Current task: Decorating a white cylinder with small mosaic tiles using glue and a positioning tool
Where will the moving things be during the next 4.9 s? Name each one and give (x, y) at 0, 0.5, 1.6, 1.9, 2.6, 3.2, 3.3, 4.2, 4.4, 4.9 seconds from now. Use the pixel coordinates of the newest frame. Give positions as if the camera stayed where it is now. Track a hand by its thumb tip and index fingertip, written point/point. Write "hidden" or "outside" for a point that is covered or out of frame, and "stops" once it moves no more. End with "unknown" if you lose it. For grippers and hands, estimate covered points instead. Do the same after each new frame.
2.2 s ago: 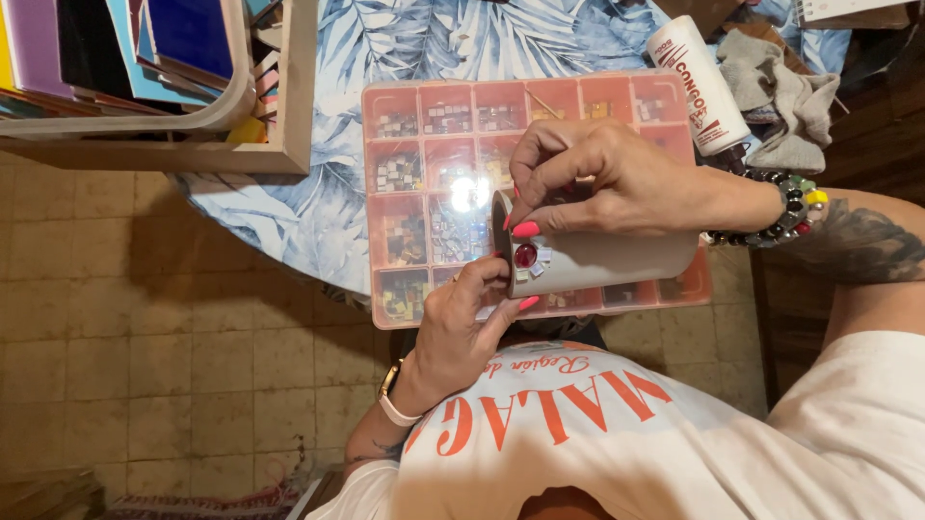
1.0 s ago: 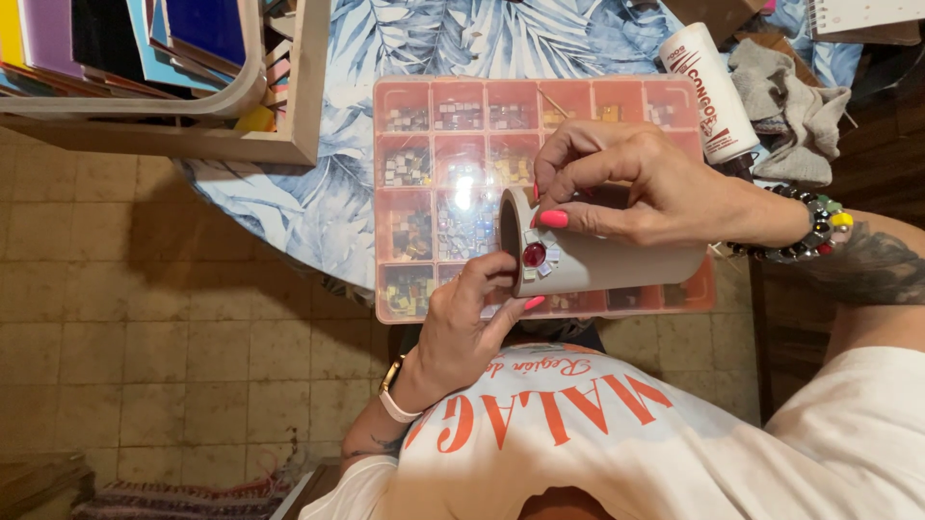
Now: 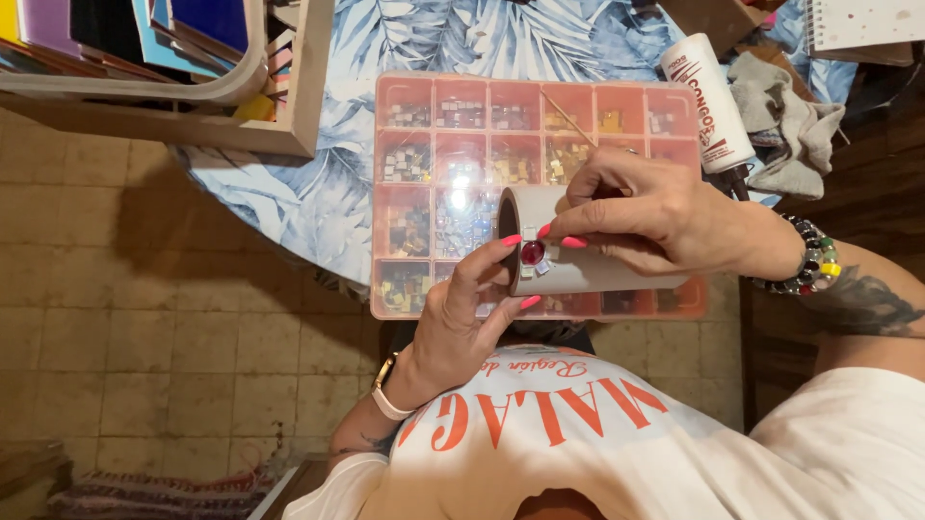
right hand: (587, 237)/(554, 226) (587, 239)/(549, 225) (589, 237)/(549, 229) (598, 221)/(551, 227) (581, 245)/(546, 233) (610, 233)/(579, 227) (613, 240)/(580, 235) (613, 236)/(579, 230) (610, 240)/(577, 231) (606, 241)/(571, 231)

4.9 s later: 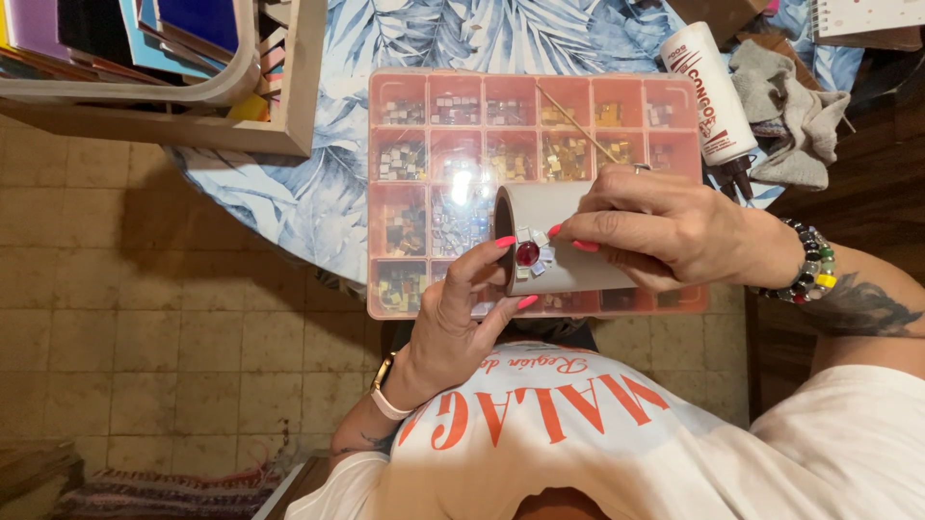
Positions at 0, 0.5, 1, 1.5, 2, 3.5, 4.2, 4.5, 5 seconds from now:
white cylinder vase: (578, 256) (585, 261) (583, 259) (578, 219) (581, 216) (574, 216) stops
right hand: (600, 239)/(564, 229) (580, 238)/(557, 221) (574, 235)/(553, 219) (590, 256)/(574, 242) (593, 260)/(573, 246) (574, 268)/(572, 248) (558, 275)/(587, 261) (555, 276)/(584, 258) (560, 275)/(581, 257)

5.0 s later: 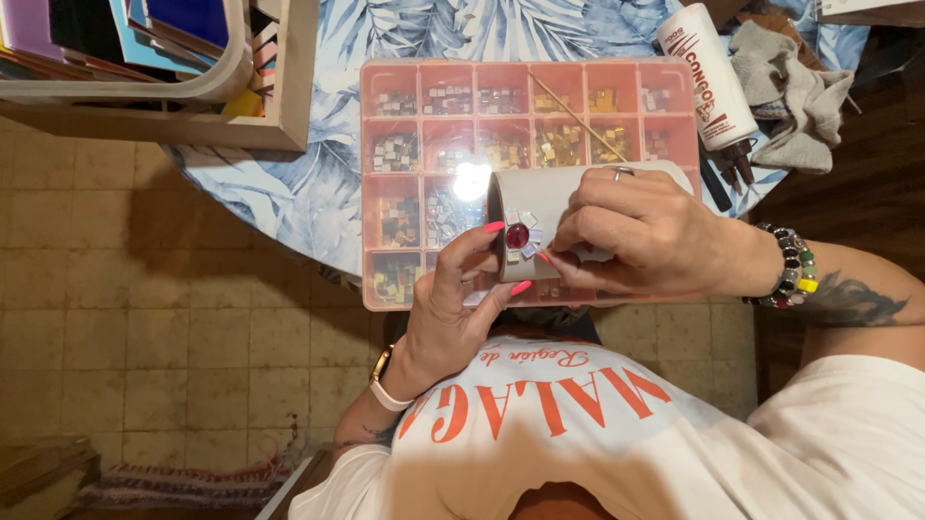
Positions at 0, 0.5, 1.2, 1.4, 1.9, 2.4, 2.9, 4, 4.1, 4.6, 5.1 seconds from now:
white cylinder vase: (558, 202) (556, 203) (556, 201) (551, 205) (578, 216) (599, 113) (525, 137) (508, 114) (503, 118) (504, 127) (501, 126)
long wooden skewer: (601, 139) (601, 139) (601, 139) (601, 139) (601, 139) (601, 139) hidden hidden hidden (885, 135) (822, 229)
left hand: (518, 284)/(491, 227) (517, 285)/(490, 227) (516, 283)/(490, 226) (517, 285)/(491, 228) (514, 276)/(507, 246) (598, 177)/(510, 8) (556, 145)/(497, 41) (520, 117)/(478, 39) (516, 121)/(472, 42) (538, 140)/(466, 39) (530, 142)/(460, 33)
right hand: (547, 258)/(568, 240) (548, 250)/(566, 237) (550, 251)/(567, 235) (565, 240)/(567, 222) (624, 283)/(584, 139) (552, 193)/(668, 79) (569, 189)/(602, 105) (723, 210)/(730, 215) (780, 190)/(769, 198) (614, 120)/(587, 108) (559, 124)/(564, 109)

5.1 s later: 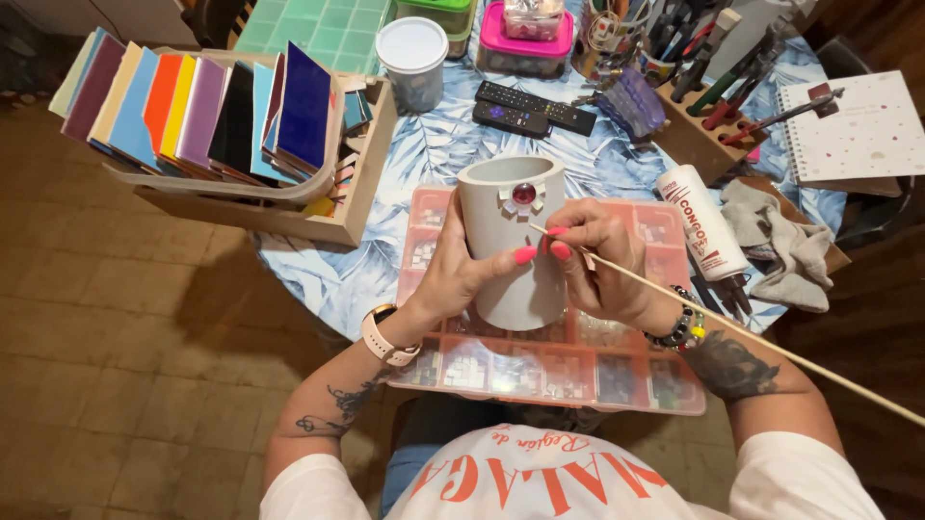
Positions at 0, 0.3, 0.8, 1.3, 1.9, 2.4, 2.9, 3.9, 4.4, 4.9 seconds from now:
long wooden skewer: (744, 332) (735, 337) (739, 335) (738, 330) (794, 114) (829, 199) (787, 222) (771, 254) (765, 346) (748, 359)
left hand: (535, 254)/(490, 177) (537, 255)/(495, 174) (538, 254)/(496, 175) (536, 254)/(496, 174) (525, 242)/(498, 179) (532, 235)/(509, 175) (527, 231)/(504, 170) (544, 232)/(509, 173) (540, 248)/(502, 175) (544, 256)/(506, 175)
right hand: (554, 242)/(559, 233) (548, 239)/(552, 231) (555, 237)/(556, 230) (555, 236)/(558, 229) (763, 247)/(733, 289) (889, 156)/(874, 173) (739, 211)/(711, 191) (570, 208)/(569, 200) (553, 234)/(562, 228) (557, 239)/(565, 234)

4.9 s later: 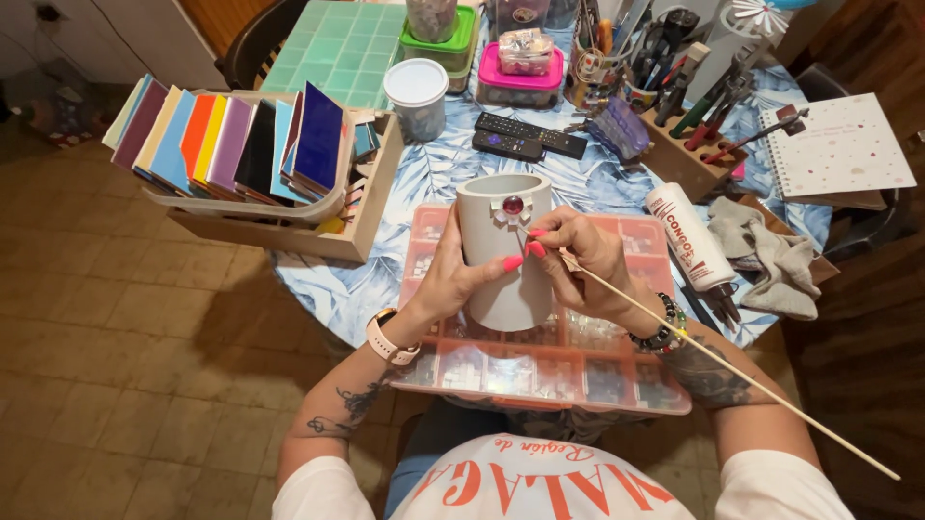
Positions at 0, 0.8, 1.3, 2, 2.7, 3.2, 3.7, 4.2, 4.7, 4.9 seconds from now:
long wooden skewer: (704, 350) (707, 348) (717, 347) (718, 346) (713, 348) (714, 347) stops
right hand: (533, 248)/(541, 243) (535, 244)/(544, 242) (550, 238)/(559, 240) stops

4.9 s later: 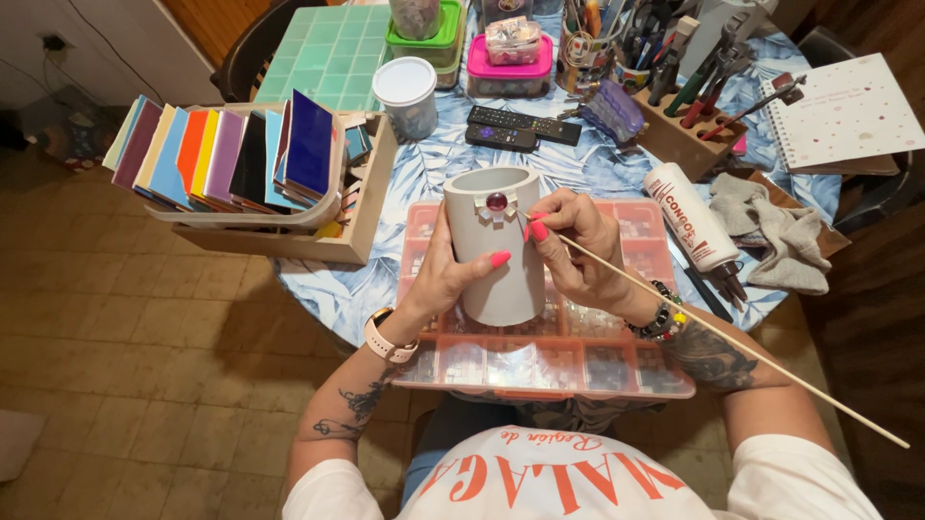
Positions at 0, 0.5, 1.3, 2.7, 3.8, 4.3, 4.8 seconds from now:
long wooden skewer: (711, 328) (699, 342) (693, 350) (711, 338) (697, 364) stops
left hand: (512, 259)/(479, 189) (517, 260)/(471, 185) (518, 261)/(466, 181) (515, 262)/(484, 196) (526, 269)/(474, 184) stops
right hand: (534, 226)/(544, 227) (532, 244)/(541, 241) (529, 237)/(542, 238) (542, 228)/(551, 228) (531, 247)/(542, 244) stops

